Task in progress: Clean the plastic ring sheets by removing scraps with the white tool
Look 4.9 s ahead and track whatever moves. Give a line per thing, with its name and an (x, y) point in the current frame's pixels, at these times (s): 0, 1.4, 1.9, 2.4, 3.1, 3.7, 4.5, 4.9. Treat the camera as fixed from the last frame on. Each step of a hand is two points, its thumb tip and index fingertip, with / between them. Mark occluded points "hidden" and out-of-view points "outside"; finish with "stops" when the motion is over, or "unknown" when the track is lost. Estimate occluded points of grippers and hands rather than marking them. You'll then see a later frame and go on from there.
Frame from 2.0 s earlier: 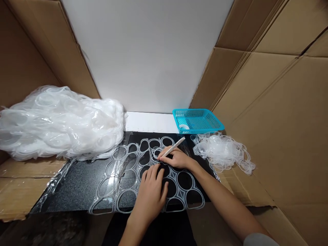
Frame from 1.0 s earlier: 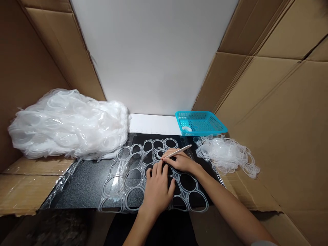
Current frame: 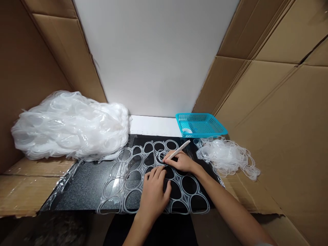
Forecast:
white pen-shaped tool: (177, 151) (178, 165) (170, 131) (178, 127) (183, 147) (183, 148) (183, 155) (184, 157)
translucent plastic ring sheet: (153, 178) (152, 178) (152, 178) (151, 177) (145, 177) (143, 174) (143, 176) (143, 177)
bunch of small plastic rings: (162, 156) (161, 155) (162, 133) (169, 130) (166, 151) (167, 155) stops
left hand: (166, 180)/(169, 174) (171, 179)/(169, 170) (171, 181)/(170, 175) (170, 182)/(170, 178) (184, 195)/(179, 178) (173, 179)/(174, 170) stops
right hand: (165, 160)/(163, 162) (165, 162)/(160, 164) (162, 130)/(159, 133) (168, 126)/(164, 127) (169, 155)/(167, 156) (170, 160)/(169, 161) stops

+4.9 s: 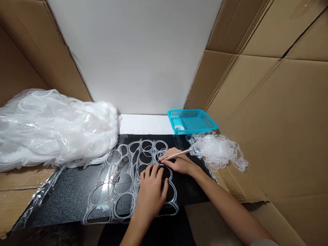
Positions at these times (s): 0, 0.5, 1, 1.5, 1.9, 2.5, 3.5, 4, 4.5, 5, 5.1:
white pen-shaped tool: (177, 155) (177, 148) (176, 148) (176, 160) (176, 137) (180, 148) (180, 146) (179, 149) (177, 144) (167, 148) (168, 144)
bunch of small plastic rings: (160, 156) (161, 155) (161, 155) (160, 155) (165, 137) (163, 150) (165, 152) (164, 153) (170, 142) (155, 147) (156, 147)
left hand: (165, 178)/(166, 169) (165, 178)/(168, 170) (166, 179)/(167, 170) (167, 176)/(168, 169) (163, 183)/(165, 182) (170, 181)/(172, 169) (172, 181)/(172, 169) (173, 180)/(171, 168) (172, 182)/(172, 172) (164, 178)/(166, 171) (157, 176)/(158, 168)
right hand: (162, 160)/(160, 162) (163, 159)/(162, 159) (163, 160)/(164, 161) (163, 161)/(160, 163) (166, 135)/(163, 135) (166, 154)/(163, 156) (167, 157)/(168, 157) (166, 158)/(166, 159) (172, 139)/(167, 139) (154, 151)/(151, 152) (154, 153)/(152, 152)

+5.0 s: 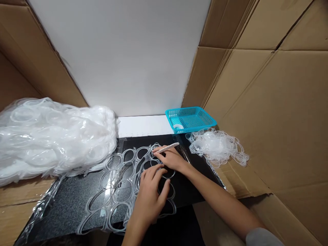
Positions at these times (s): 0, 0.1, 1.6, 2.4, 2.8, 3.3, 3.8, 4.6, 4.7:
white pen-shaped tool: (167, 148) (168, 145) (161, 155) (166, 145) (166, 158) (171, 128) (184, 177) (176, 184) (175, 183)
bunch of small plastic rings: (155, 149) (156, 149) (153, 150) (154, 152) (154, 151) (166, 126) (161, 163) stops
left hand: (166, 180)/(168, 172) (159, 178)/(160, 170) (158, 179)/(158, 180) (156, 175)/(159, 171) (156, 173)/(160, 169) (155, 174)/(158, 170) (156, 173)/(158, 170) (158, 168)/(160, 170) (159, 169)/(160, 171)
right hand: (154, 153)/(151, 154) (154, 154)/(152, 155) (153, 155)/(150, 156) (154, 157)/(155, 158) (155, 158)/(151, 159) (164, 126)/(160, 126) (162, 174)/(163, 174) (166, 174)/(159, 162) (165, 170)/(159, 164)

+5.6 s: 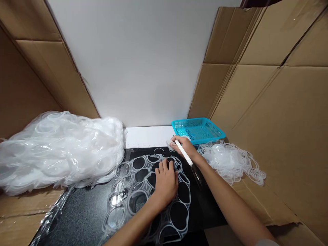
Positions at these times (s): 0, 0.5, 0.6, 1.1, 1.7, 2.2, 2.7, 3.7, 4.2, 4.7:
white pen-shaped tool: (183, 152) (183, 157) (182, 158) (182, 158) (170, 170) (173, 165) (176, 164) (194, 130) (191, 128) (187, 133)
translucent plastic ring sheet: (148, 197) (153, 198) (153, 198) (153, 198) (153, 198) (153, 198) (153, 198) (150, 189) stops
bunch of small plastic rings: (172, 144) (164, 157) (162, 157) (156, 152) (151, 152) (155, 155) (157, 157) (185, 135) (183, 133) (185, 136)
left hand: (175, 170)/(173, 163) (170, 161)/(170, 154) (169, 163)/(168, 151) (155, 146)/(153, 143) (144, 140)/(152, 144) (160, 151)/(157, 147) (161, 157)/(160, 149) (160, 158)/(163, 153) (160, 159)/(164, 155) (162, 159)/(164, 156)
right hand: (169, 144)/(173, 146) (162, 158)/(165, 160) (161, 157)/(163, 160) (164, 151)/(163, 150) (162, 158)/(159, 159) (164, 150)/(162, 149) (161, 158)/(158, 148) (184, 132)/(185, 132) (181, 130)/(182, 129) (187, 133)/(186, 132)

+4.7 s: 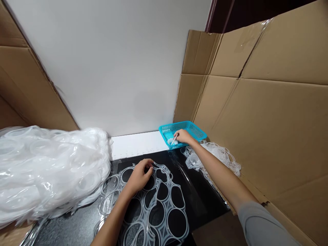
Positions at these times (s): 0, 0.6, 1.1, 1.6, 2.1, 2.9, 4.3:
white pen-shaped tool: (175, 138) (176, 203) (171, 156) (166, 153) (166, 155) (168, 157) (165, 166)
translucent plastic ring sheet: (142, 204) (146, 208) (151, 202) (154, 210) stops
left hand: (153, 167)/(155, 164) (141, 167)/(143, 166) (141, 164)/(143, 162) (152, 178)/(156, 177) (153, 178)/(156, 175) stops
right hand: (175, 138)/(173, 137) (164, 191)/(158, 176) (155, 158)/(148, 160) (154, 167)/(156, 167) (155, 167)/(156, 168) (156, 166)/(154, 169) (155, 171)/(150, 172)

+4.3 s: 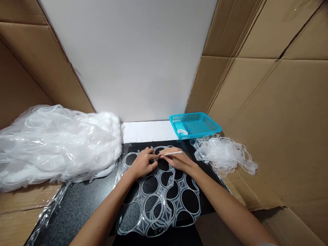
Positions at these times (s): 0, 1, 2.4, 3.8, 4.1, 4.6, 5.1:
white pen-shaped tool: (171, 153) (160, 146) (160, 148) (159, 151) (160, 152) (156, 163) (153, 159)
left hand: (157, 161)/(162, 160) (142, 155)/(142, 157) (145, 162)/(143, 153) (160, 183)/(155, 170) (159, 179)/(154, 166) stops
right hand: (161, 156)/(157, 157) (148, 154)/(146, 156) (148, 158)/(148, 159) (148, 161)/(146, 164) (148, 161)/(146, 163) (149, 163)/(143, 164) unknown

